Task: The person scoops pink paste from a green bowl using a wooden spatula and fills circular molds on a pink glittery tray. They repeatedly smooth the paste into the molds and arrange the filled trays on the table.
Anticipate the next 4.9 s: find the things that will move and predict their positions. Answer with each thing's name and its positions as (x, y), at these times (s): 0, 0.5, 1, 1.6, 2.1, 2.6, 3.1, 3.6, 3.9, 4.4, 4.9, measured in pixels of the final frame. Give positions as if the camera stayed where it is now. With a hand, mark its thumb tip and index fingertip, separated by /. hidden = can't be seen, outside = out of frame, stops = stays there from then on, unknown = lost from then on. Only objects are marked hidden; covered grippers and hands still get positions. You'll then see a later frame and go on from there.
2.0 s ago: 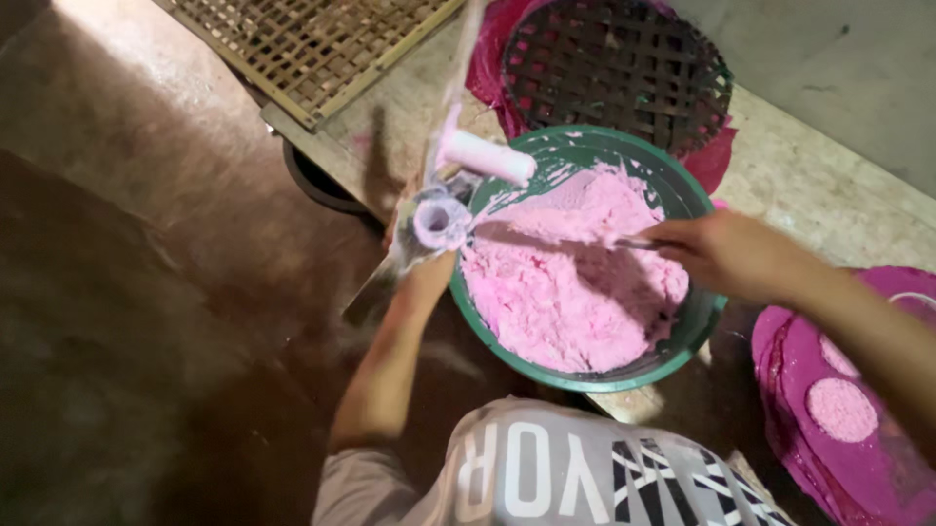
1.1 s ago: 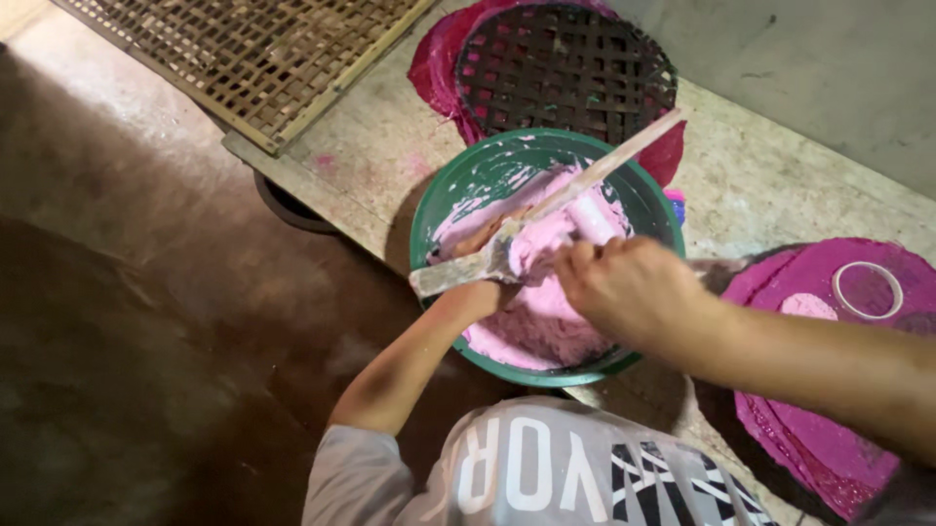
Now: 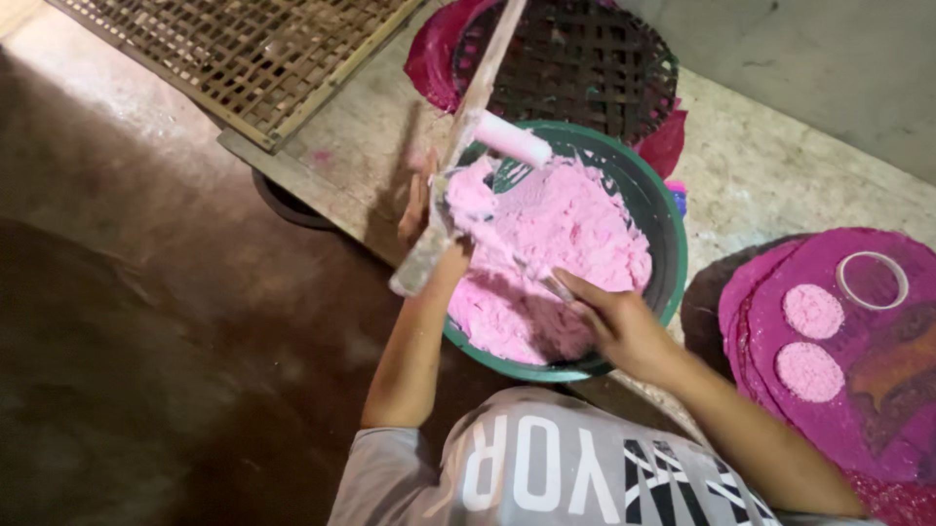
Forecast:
wooden hand press with brass barrel: (461, 193) (465, 175) (476, 201) (485, 241) (470, 239) (443, 207) (448, 195) (440, 170) (428, 182) (404, 182) (678, 295)
wooden spatula: (538, 273) (542, 260) (612, 239) (615, 270) (612, 269) (613, 252) (551, 272) (556, 228) (611, 161) (547, 211) (561, 243)
left hand: (478, 197)/(453, 158) (480, 194)/(464, 167) (466, 206)/(452, 160) (503, 252)/(496, 213) (504, 255)/(485, 197) (459, 223)/(441, 182) (469, 201)/(439, 158) (466, 206)/(464, 202) (432, 241)/(441, 217) (431, 240)/(436, 203) (618, 355)/(641, 338)
right hand: (576, 309)/(555, 269) (578, 289)/(557, 254) (623, 251)/(606, 235) (691, 302)/(633, 246) (670, 305)/(626, 248) (656, 292)/(612, 241) (593, 297)/(571, 266) (580, 264)/(572, 235) (642, 195)/(633, 161) (591, 241)/(553, 204) (817, 252)/(786, 156)

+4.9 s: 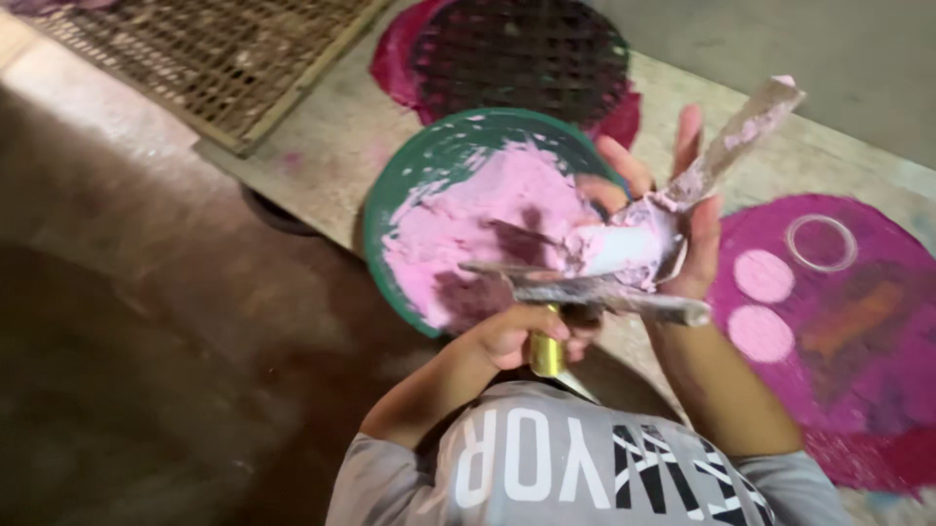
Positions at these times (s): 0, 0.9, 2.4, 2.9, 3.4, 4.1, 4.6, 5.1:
wooden hand press with brass barrel: (607, 270) (815, 471) outside (932, 402) (790, 339) (759, 266) (773, 270) (783, 282)
white ring mold: (820, 243) (820, 243) (820, 243) (746, 289) (757, 273) stops
pink glittery tray with printed picture: (834, 336) (834, 336) (814, 320) (827, 303) stops
left hand: (561, 331)/(583, 315) (788, 483)/(784, 466) (685, 349)/(662, 302) (723, 328)/(725, 316) (733, 195)/(807, 208) (675, 179)/(693, 181) (701, 183)/(719, 188) (706, 194)/(726, 197)
right hand: (711, 220)/(689, 137) outside/(929, 462) (897, 478)/(852, 420) (902, 473)/(852, 421) (855, 397)/(768, 423) (807, 290)/(803, 358) (819, 295)/(807, 333) (825, 304)/(824, 371)

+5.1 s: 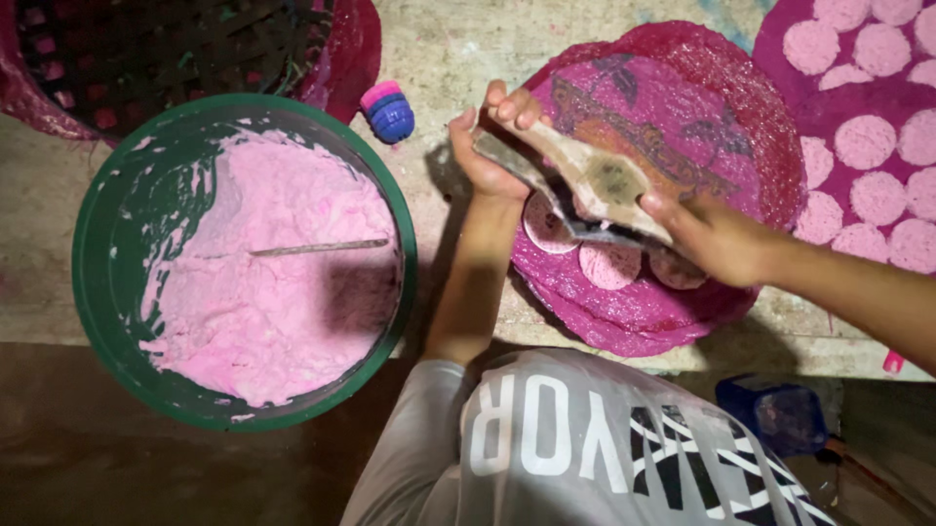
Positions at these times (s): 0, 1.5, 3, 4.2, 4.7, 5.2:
wooden hand press with brass barrel: (592, 187) (805, 177) (805, 195) (589, 137) (596, 145) (588, 129)
white ring mold: (553, 221) (558, 148) (566, 179) (560, 188) stops
left hand: (465, 107)/(489, 103) (554, 168)/(523, 90) (562, 220)/(565, 205) (456, 69)/(490, 83) (461, 63)/(501, 83) (443, 44)/(495, 65)
right hand: (642, 195)/(664, 261) (883, 261)/(759, 233) (871, 278)/(752, 243) (639, 138)/(661, 187) (648, 141)/(664, 201) (641, 131)/(658, 185)

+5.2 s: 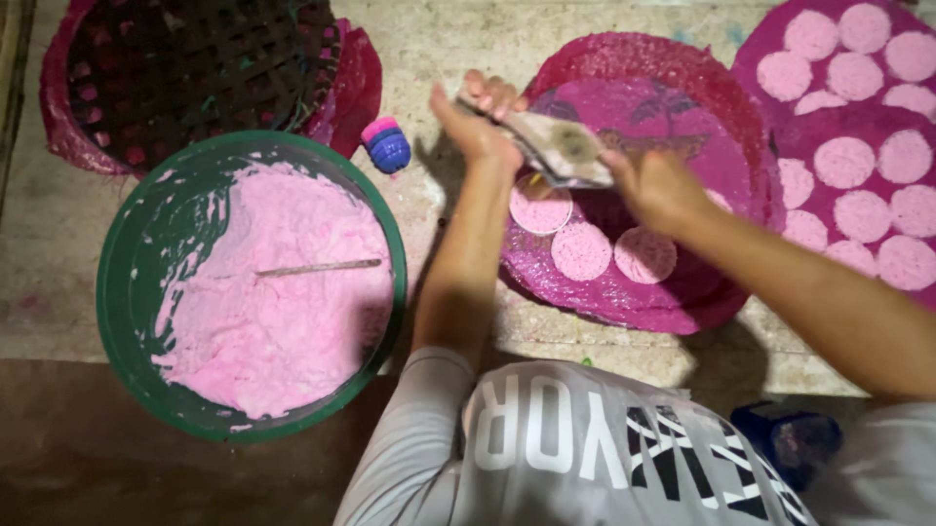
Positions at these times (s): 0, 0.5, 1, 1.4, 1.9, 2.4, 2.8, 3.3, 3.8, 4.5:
wooden hand press with brass barrel: (560, 150) (660, 159) (798, 208) (832, 236) (859, 262) (643, 443) outside outside (67, 373) (56, 369)
wooden spatula: (319, 267) (319, 267) (319, 267) (319, 267) (319, 267) (319, 267) (319, 267) (319, 267) (286, 250) (284, 237)
white ring mold: (541, 205) (541, 205) (542, 202) (540, 208) (541, 162) (557, 160) stops
left hand: (431, 82)/(475, 98) (513, 238)/(497, 194) (523, 236)/(516, 194) (524, 229)/(526, 189) (556, 202)/(514, 111) (627, 432)/(643, 389) outside outside (126, 384)/(122, 378) (100, 375)/(72, 363)
right hand: (608, 151)/(631, 200) (701, 231)/(653, 250) (813, 287)/(745, 275) (838, 313)/(761, 295) (852, 339)/(774, 322) outside/(771, 465) outside outside/(398, 518) (251, 300)/(250, 279) (258, 278)/(262, 267)

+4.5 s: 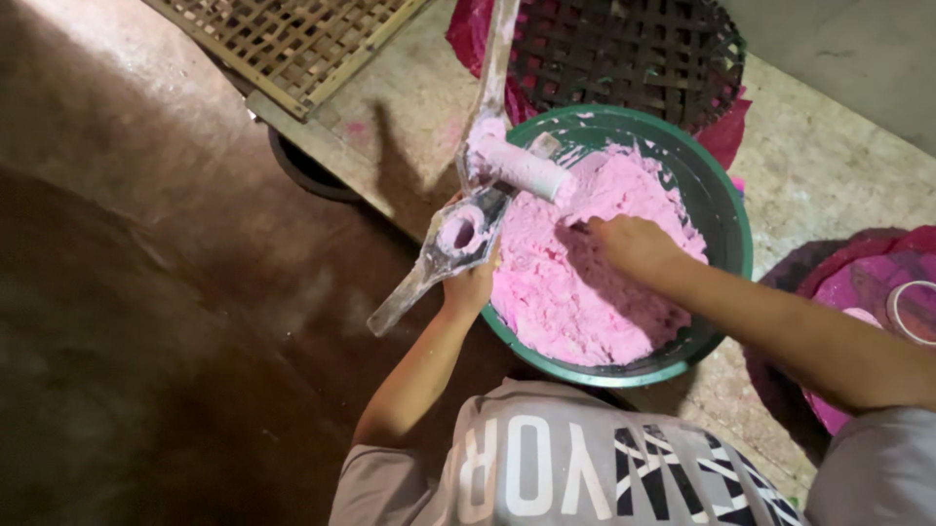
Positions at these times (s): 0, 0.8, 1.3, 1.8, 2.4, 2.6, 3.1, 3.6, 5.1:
wooden hand press with brass barrel: (471, 209) (536, 225) (511, 204) (565, 238) (549, 264) (575, 262) (539, 213) (545, 202) (548, 249)
wooden spatula: (582, 226) (681, 222) (694, 243) (695, 247) (684, 278) (740, 307) (592, 267) (596, 265) (659, 269)
left hand: (493, 235)/(482, 213) (553, 231)/(552, 183) (530, 233)/(525, 206) (592, 262)/(592, 246) (559, 262)/(563, 222) (588, 278)/(592, 230) (568, 228)/(554, 193) (560, 209)/(537, 149) (556, 262)/(552, 206)
right hand: (599, 245)/(600, 239) (729, 242)/(705, 225) (790, 296)/(767, 266) (786, 279)/(773, 274) (784, 329)/(757, 296) (664, 308)/(662, 298) (634, 311)/(627, 263) (633, 300)/(624, 262) (764, 322)/(727, 265)

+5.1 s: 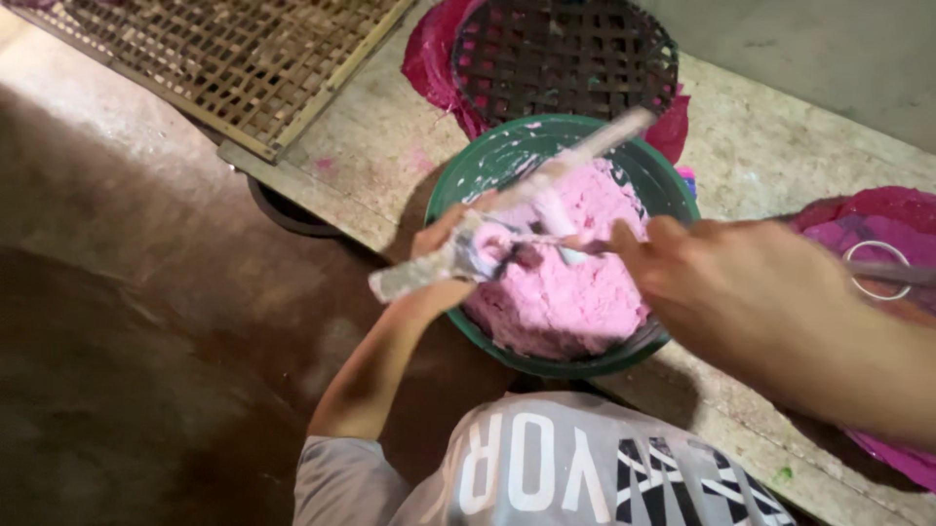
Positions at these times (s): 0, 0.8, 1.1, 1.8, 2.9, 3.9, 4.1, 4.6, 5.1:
wooden hand press with brass barrel: (490, 237) (472, 194) (482, 192) (426, 163) (930, 441) outside outside outside outside
wooden spatula: (603, 247) (537, 255) (565, 220) (594, 203) (547, 256) stops
white ring mold: (876, 270) (876, 270) (876, 270) (876, 270) (876, 270) (876, 270) (876, 270) (846, 302) outside
pink glittery tray with printed picture: (877, 329) (877, 329) (877, 329) (877, 329) (877, 329) (883, 317) (908, 309) (896, 303) (896, 303)
left hand: (499, 248)/(489, 198) (489, 204)/(463, 163) (503, 212)/(470, 159) (456, 210)/(450, 192) (885, 465)/(895, 437) (758, 296)/(748, 286) (781, 327)/(753, 274) (804, 332)/(818, 320) (883, 211)/outside
right hand: (661, 267)/(627, 223) (565, 284)/(546, 246) (596, 253)/(577, 223) (609, 243)/(593, 208) outside outside outside outside outside/(882, 437)

